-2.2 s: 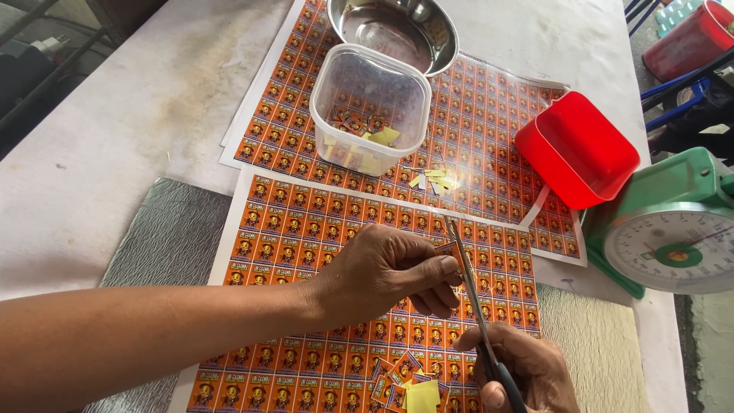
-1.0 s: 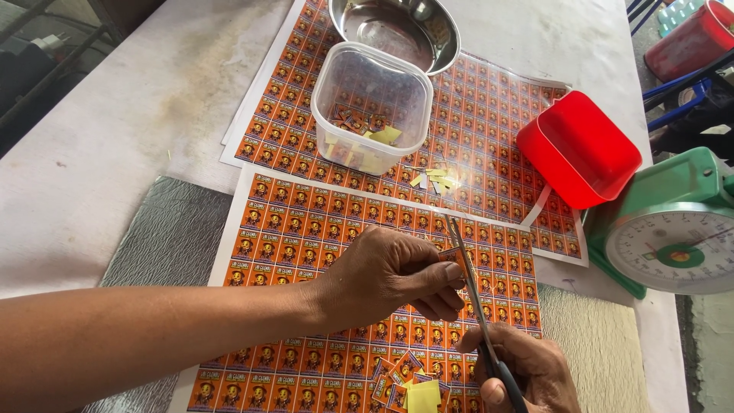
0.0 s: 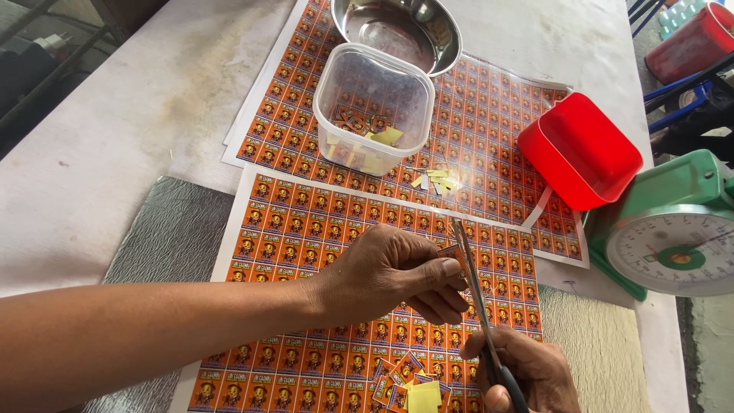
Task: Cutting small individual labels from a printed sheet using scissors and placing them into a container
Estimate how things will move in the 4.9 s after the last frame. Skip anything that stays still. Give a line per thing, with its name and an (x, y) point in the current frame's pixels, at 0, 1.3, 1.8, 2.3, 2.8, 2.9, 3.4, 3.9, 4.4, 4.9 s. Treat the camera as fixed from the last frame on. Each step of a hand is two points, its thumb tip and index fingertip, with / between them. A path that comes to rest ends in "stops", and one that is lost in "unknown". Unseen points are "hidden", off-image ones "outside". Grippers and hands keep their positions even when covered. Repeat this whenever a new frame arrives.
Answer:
black-handled scissors: (485, 328) (484, 329) (484, 327) (485, 329) (501, 319) (497, 320) (492, 324) stops
left hand: (457, 269)/(468, 291) (461, 277)/(471, 299) (460, 278)/(472, 298) (459, 278)/(471, 299) (459, 278)/(477, 274) (449, 275)/(470, 273) (452, 281)/(473, 274) (450, 268)/(460, 278) (457, 269)/(462, 290) (458, 284)/(462, 292)
right hand: (484, 374)/(462, 360) (487, 378)/(462, 359) (482, 375)/(465, 360) (479, 379)/(468, 361) (487, 365)/(474, 340) (484, 367)/(470, 344) (481, 369)/(472, 348) (484, 370)/(459, 350) stops

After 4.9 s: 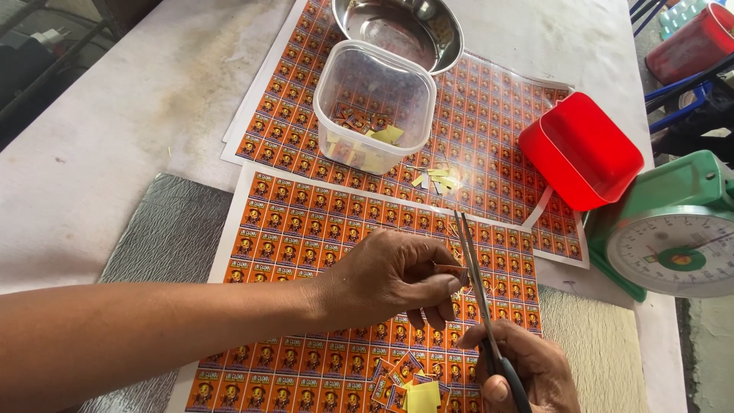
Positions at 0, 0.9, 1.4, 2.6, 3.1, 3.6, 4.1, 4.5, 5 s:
left hand: (459, 284)/(463, 292) (454, 269)/(455, 280) (456, 282)/(459, 288) (456, 268)/(451, 290) (456, 269)/(450, 293) (458, 271)/(450, 297) (460, 275)/(446, 299) stops

